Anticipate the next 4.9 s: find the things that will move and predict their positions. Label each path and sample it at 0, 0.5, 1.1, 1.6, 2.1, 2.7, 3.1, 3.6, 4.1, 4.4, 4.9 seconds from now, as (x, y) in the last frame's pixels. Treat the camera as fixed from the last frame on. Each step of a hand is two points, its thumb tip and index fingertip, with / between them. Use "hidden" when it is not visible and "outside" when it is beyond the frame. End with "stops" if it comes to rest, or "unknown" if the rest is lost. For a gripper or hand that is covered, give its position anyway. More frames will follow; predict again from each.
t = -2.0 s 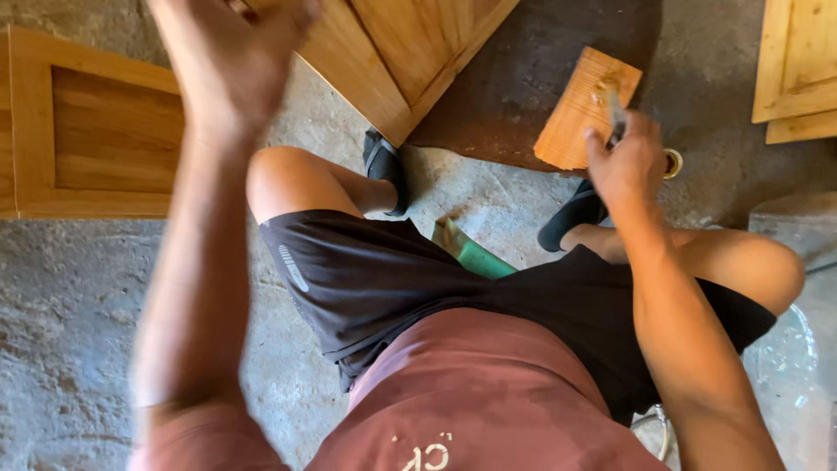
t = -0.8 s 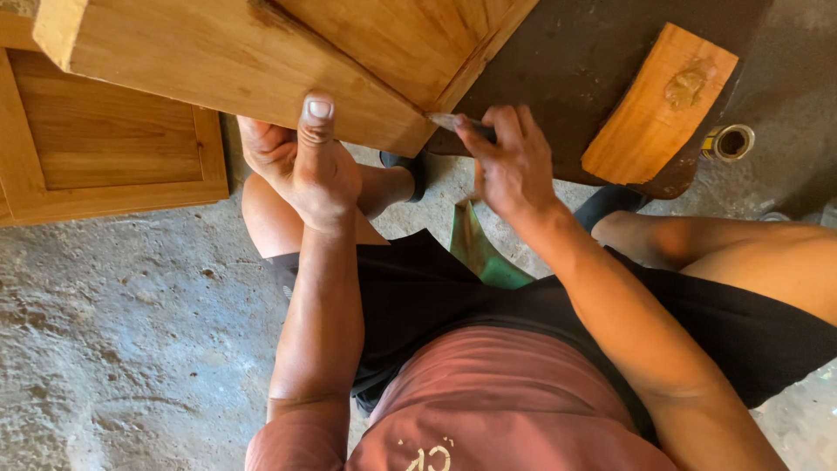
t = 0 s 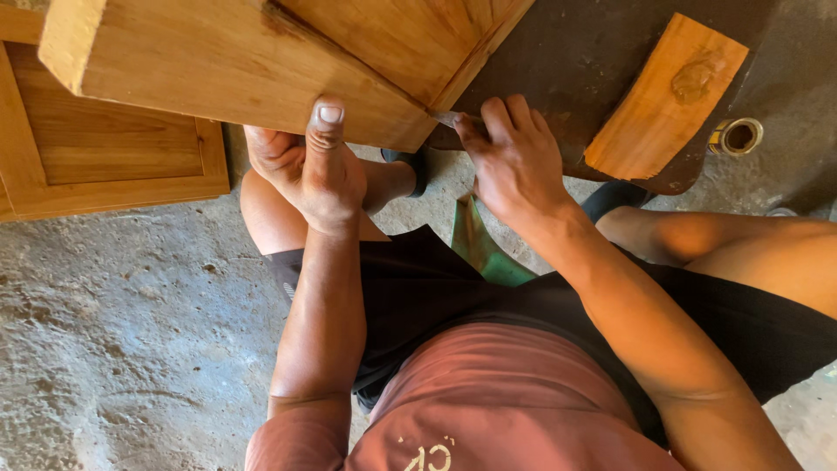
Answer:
light wooden cabinet door: (347, 33) (354, 30) (358, 23) outside outside outside outside outside outside outside outside
small metal putty knife: (468, 123) (470, 116) (486, 108) (466, 134) (567, 119) (578, 37) hidden hidden hidden hidden hidden
left hand: (329, 110)/(306, 99) (335, 114)/(309, 103) (343, 113)/(314, 100) (343, 93)/(310, 75) (257, 41)/(257, 19) (275, 62)/(285, 44) outside outside unknown
right hand: (478, 141)/(463, 117) (493, 142)/(467, 110) (500, 139)/(480, 103) (499, 160)/(464, 130) (570, 129)/(570, 119) outside/(554, 15) unknown

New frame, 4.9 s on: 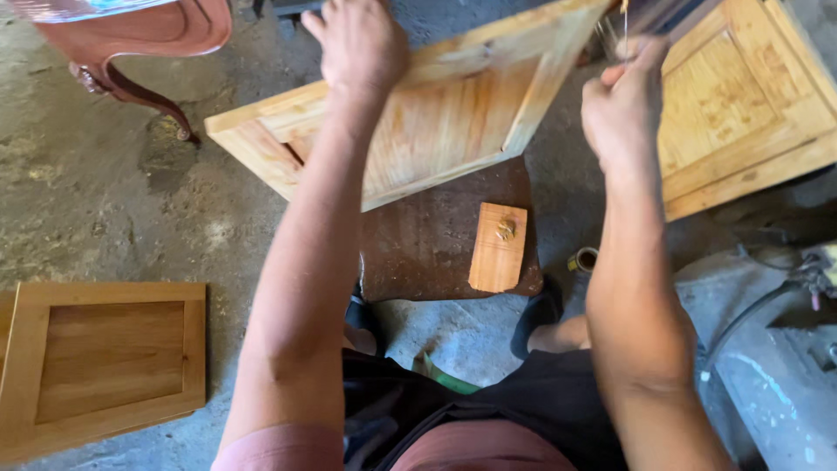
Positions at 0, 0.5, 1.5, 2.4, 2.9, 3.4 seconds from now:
light wooden cabinet door: (418, 131) (424, 125) (413, 109) stops
small metal putty knife: (625, 39) (548, 84) (510, 64) (523, 54) (521, 48) (521, 57)
left hand: (374, 22)/(371, 2) outside outside outside outside outside/(386, 2)
right hand: (593, 79)/(618, 46) (543, 98)/(552, 78) (506, 80)/(512, 52) (519, 70)/(519, 41) (523, 65)/(524, 39) (531, 74)/(526, 44)

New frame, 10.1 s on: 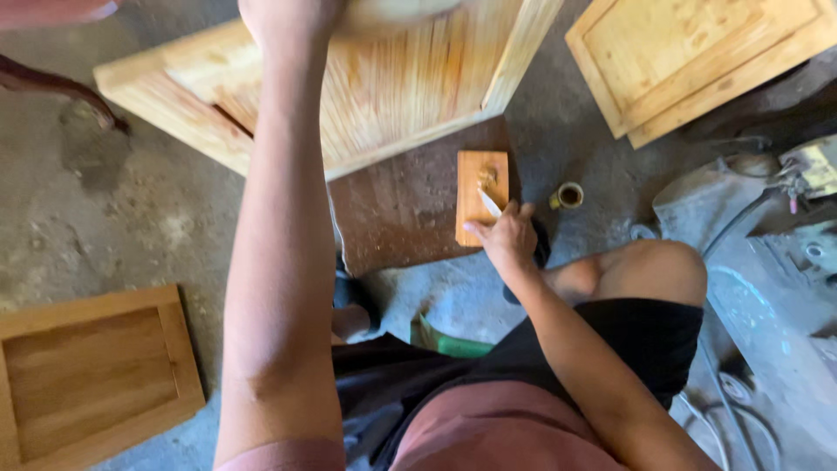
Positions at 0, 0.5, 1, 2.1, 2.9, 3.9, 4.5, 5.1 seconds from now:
small metal putty knife: (496, 209) (621, 164) outside outside outside (527, 8) (504, 11) outside
small orange wooden board with putty: (483, 196) (548, 140) outside outside outside outside outside outside
right hand: (469, 223)/(512, 208) (559, 175)/(561, 161) outside outside (539, 4)/outside (541, 17)/outside (535, 16)/outside outside

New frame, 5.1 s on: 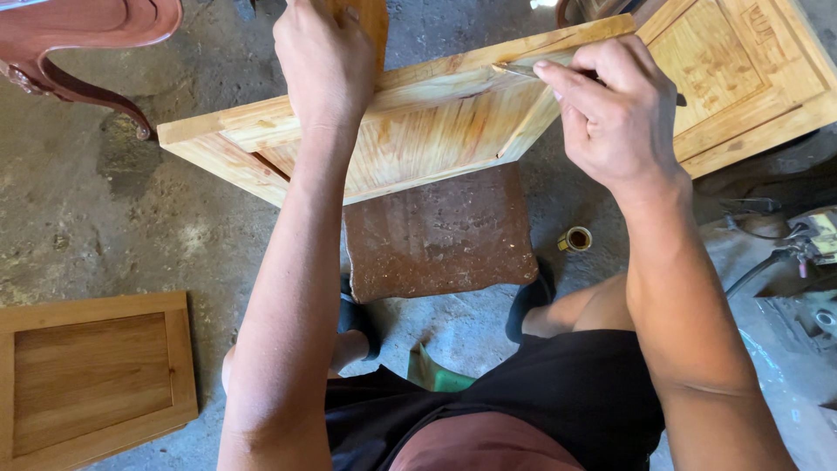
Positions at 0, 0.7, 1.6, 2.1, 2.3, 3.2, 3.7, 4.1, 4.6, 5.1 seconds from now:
small metal putty knife: (556, 75) (545, 73) (551, 77) (523, 91) (525, 94) (525, 85) (528, 85) (514, 86) (501, 91) (499, 93)
small orange wooden board with putty: (362, 26) (364, 29) (375, 38) (361, 30) (360, 32) (368, 23) (371, 26) (374, 33) stops
left hand: (340, 10)/(325, 2) (333, 15)/(326, 5) (332, 16)/(338, 30) (331, 16)/(318, 8) (332, 17)/(316, 4) (337, 12)/outside (342, 8)/outside (342, 5)/(329, 2) (330, 11)/(331, 19) (333, 10)/(331, 19)
right hand: (569, 85)/(542, 72) (551, 82)/(531, 59) (544, 84)/(519, 68) (534, 112)/(528, 86) (541, 115)/(533, 88) (528, 105)/(528, 83) (527, 103)/(532, 76) (513, 102)/(516, 75) (505, 106)/(503, 81) (505, 108)/(505, 83)

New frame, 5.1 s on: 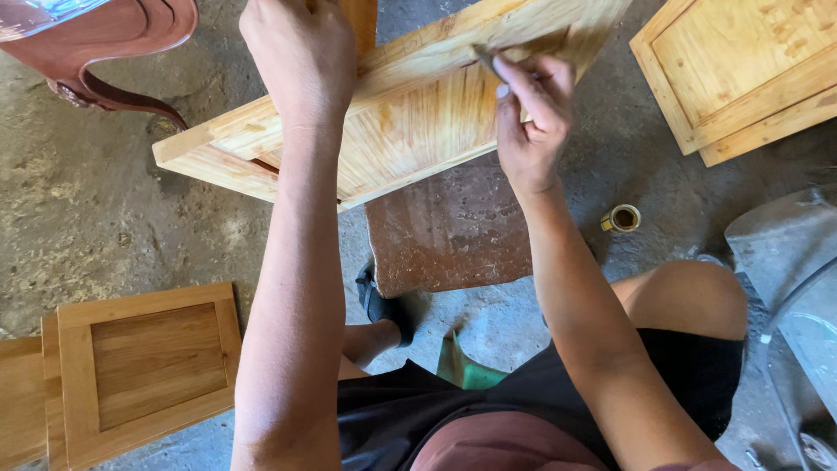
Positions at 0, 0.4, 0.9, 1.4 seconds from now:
small metal putty knife: (500, 69) (506, 63) (537, 58) (524, 44)
small orange wooden board with putty: (358, 20) (360, 18) (354, 16) (338, 4)
left hand: outside/(306, 7) outside/(303, 3) outside outside
right hand: (509, 86)/(504, 58) (511, 84)/(507, 58) (562, 91)/(548, 60) (545, 77)/(527, 37)

